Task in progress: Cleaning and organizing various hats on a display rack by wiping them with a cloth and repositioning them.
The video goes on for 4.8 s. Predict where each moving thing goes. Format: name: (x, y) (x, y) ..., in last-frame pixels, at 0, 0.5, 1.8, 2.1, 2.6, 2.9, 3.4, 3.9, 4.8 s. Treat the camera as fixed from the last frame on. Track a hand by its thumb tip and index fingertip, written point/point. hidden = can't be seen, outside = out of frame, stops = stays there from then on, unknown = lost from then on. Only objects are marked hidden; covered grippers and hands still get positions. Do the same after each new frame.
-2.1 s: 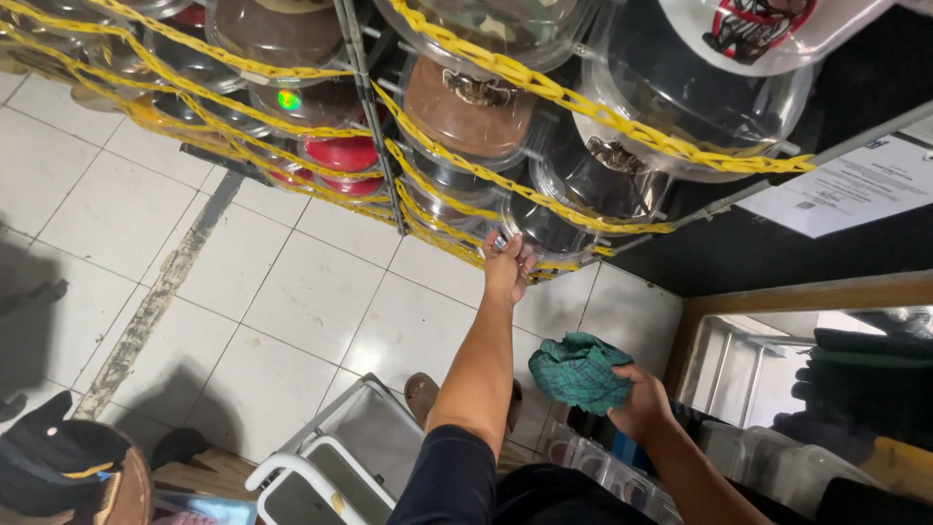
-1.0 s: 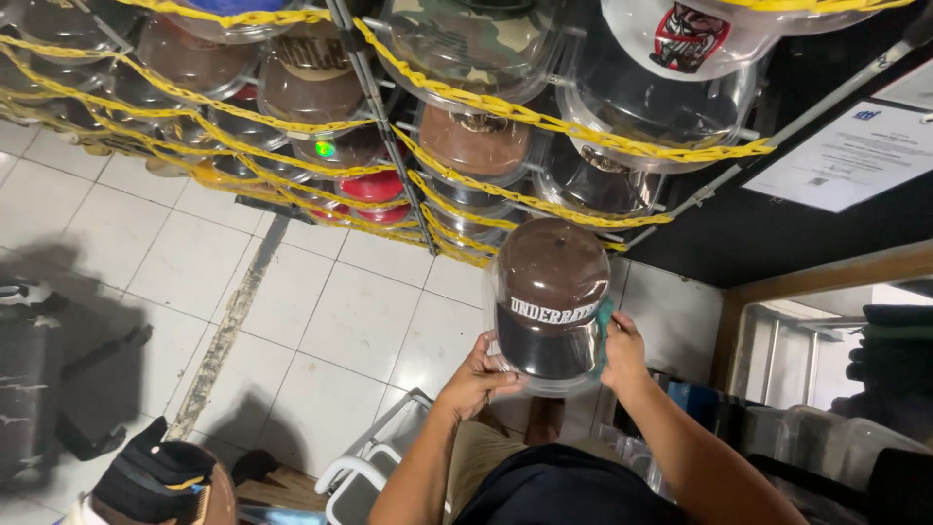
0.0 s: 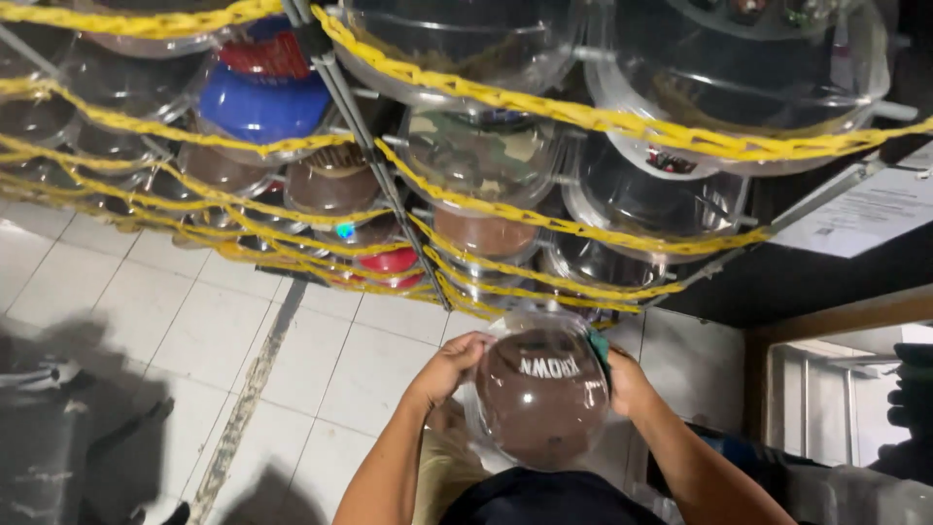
brown and black cap in clear plastic case: (541, 391) (444, 374) (289, 350) (249, 374) (346, 420) (433, 419) (512, 439) (616, 447) (790, 478)
green checked cloth: (601, 357) (492, 328) (349, 404) (310, 384) (417, 486) (444, 506) (505, 479) (594, 508) outside
left hand: (480, 348)/(491, 344) (462, 331)/(443, 333) (306, 313)/(317, 315) (285, 364)/(294, 362) (364, 385)/(372, 379) (411, 407)/(432, 401) (480, 439)/(509, 441) (598, 421)/(633, 417) (760, 470)/(792, 484)
right hand: (591, 334)/(584, 334) (491, 333)/(484, 346) (366, 390)/(355, 386) (310, 379)/(306, 378) (418, 524)/(424, 501) (413, 480)/(416, 464) (503, 465)/(551, 473) (681, 516)/outside outside

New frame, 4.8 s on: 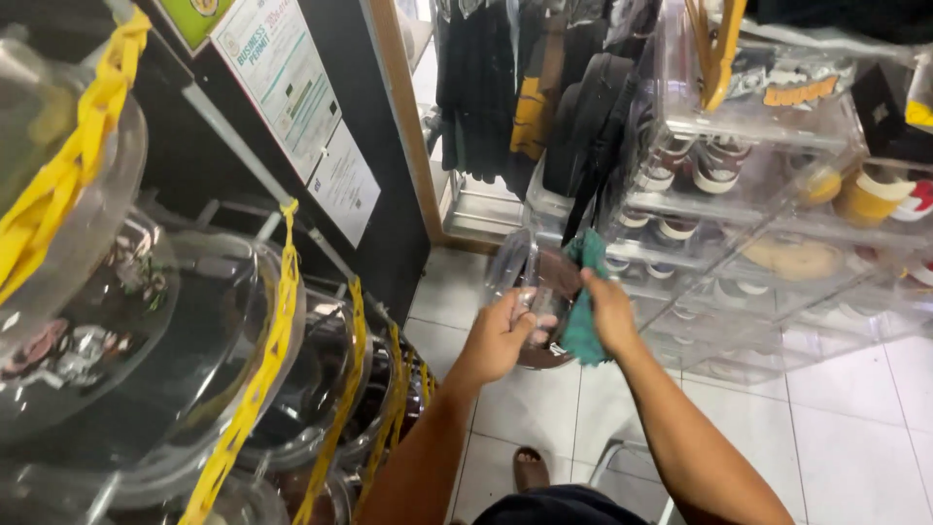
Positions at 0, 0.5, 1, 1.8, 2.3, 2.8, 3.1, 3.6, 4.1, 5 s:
brown and black cap in clear plastic case: (536, 299) (527, 273) (498, 243) (481, 235) (531, 272) (541, 349) (531, 420) outside (508, 382) (488, 241)
green checked cloth: (586, 303) (563, 276) (549, 261) (536, 263) (570, 276) (578, 336) (566, 380) (499, 486) (561, 403) (517, 233)
left hand: (533, 317)/(540, 297) (510, 279)/(520, 268) (490, 251)/(501, 239) (481, 243)/(492, 234) (513, 287)/(526, 272) (517, 362)/(524, 338) (501, 438)/(519, 416) outside (486, 405)/(487, 375) (485, 252)/(480, 231)
right hand: (587, 279)/(581, 277) (558, 258)/(559, 238) (543, 232)/(543, 246) (542, 236)/(541, 260) (566, 247)/(559, 240) (578, 305)/(564, 299) (567, 351)/(558, 325) (506, 506)/(504, 457) (514, 404)/(530, 394) (537, 264)/(542, 230)

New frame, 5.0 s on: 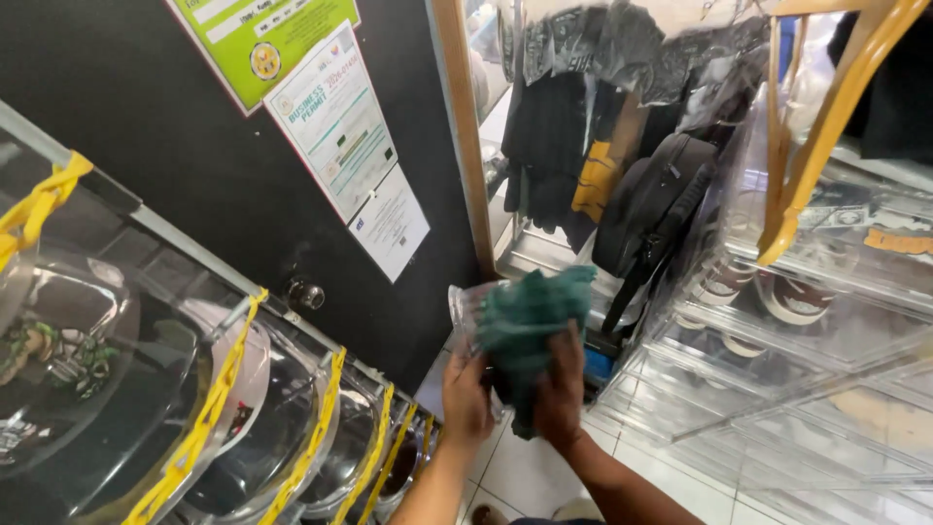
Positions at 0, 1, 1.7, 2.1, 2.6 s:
brown and black cap in clear plastic case: (493, 335) (487, 423) outside outside hidden
green checked cloth: (528, 332) (546, 404) outside outside outside
left hand: (487, 347)/(488, 321) (480, 439)/(473, 428) outside outside unknown
right hand: (542, 371)/(556, 335) (542, 429)/(512, 408) outside outside outside

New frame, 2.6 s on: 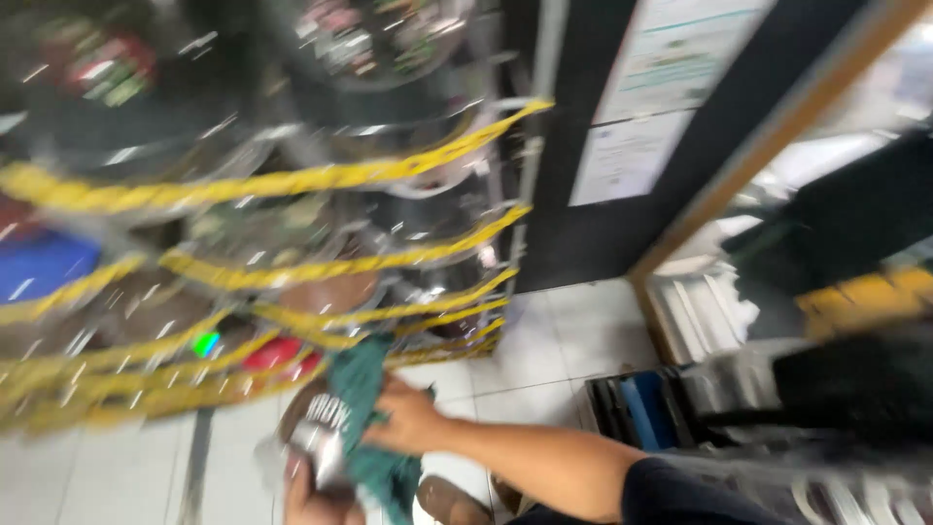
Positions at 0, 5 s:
green checked cloth: (373, 426) (289, 445)
right hand: (356, 438)/(347, 409) (288, 473)/(329, 462)

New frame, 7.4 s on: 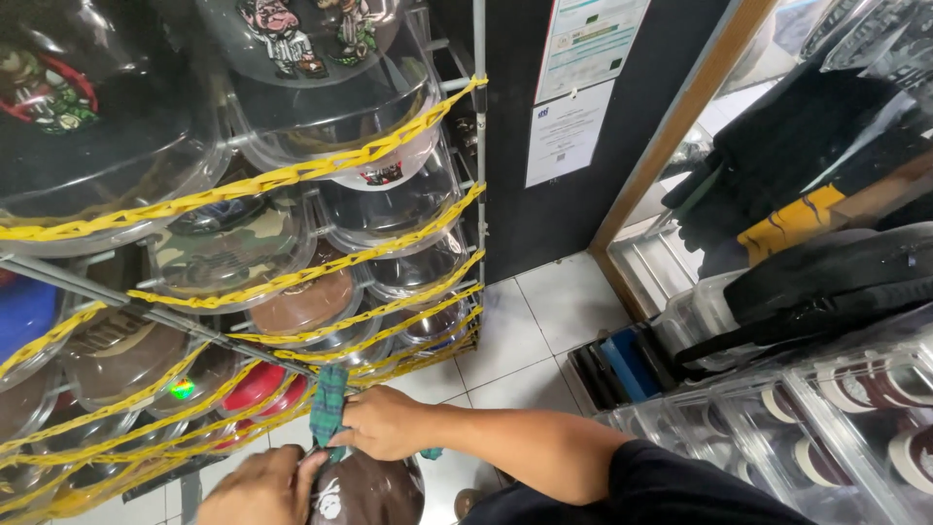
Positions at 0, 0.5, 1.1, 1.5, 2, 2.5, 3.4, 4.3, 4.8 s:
brown and black cap in clear plastic case: (364, 490) (308, 479) (345, 502) (379, 472) (398, 440) (403, 397) (412, 374) (444, 375) (337, 394)
green checked cloth: (331, 405) (370, 365) (370, 380) (378, 354) (456, 308) (440, 368) (431, 330) (481, 348) (434, 390)
left hand: (321, 450)/(290, 475) (172, 514)/(174, 522) (264, 447)/(268, 468) (355, 424)/(339, 399) (359, 464)/(358, 421) (403, 423)/(398, 391) (431, 428)/(407, 383) (466, 437)/(453, 388) (328, 468)/(296, 450)
right hand: (332, 440)/(325, 437) (360, 380)/(366, 388) (356, 393)/(385, 405) (372, 375)/(360, 377) (508, 272)/(462, 263) (384, 372)/(410, 326) (456, 298)/(413, 294) (477, 248)/(433, 262) outside/(397, 485)

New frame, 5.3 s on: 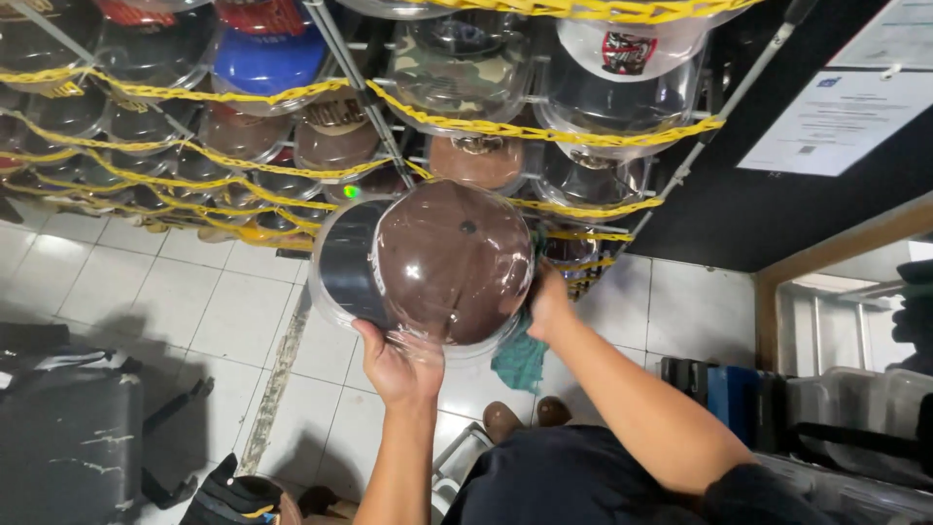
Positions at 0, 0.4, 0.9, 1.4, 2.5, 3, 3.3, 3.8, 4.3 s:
brown and black cap in clear plastic case: (427, 265) (421, 280) (439, 322) (432, 342) (512, 284) (558, 252) (570, 237) stops
green checked cloth: (522, 343) (530, 289) (494, 270) (483, 283) (582, 313) (601, 329) (626, 337) (640, 361) (644, 358)
left hand: (358, 317)/(382, 280) (339, 317)/(382, 284) (353, 303)/(391, 289) (345, 328)/(372, 317) (464, 301)/(456, 301) (529, 271)/(509, 285) (554, 246)/(535, 266) (569, 220)/(544, 237) (565, 243)/(551, 252)
right hand: (512, 282)/(494, 255) (508, 261)/(500, 253) (492, 257)/(487, 261) (477, 263)/(478, 274) (598, 295)/(584, 297) (617, 305)/(618, 311) (638, 327)/(641, 323) (659, 376)/(653, 334) (663, 374)/(656, 334)

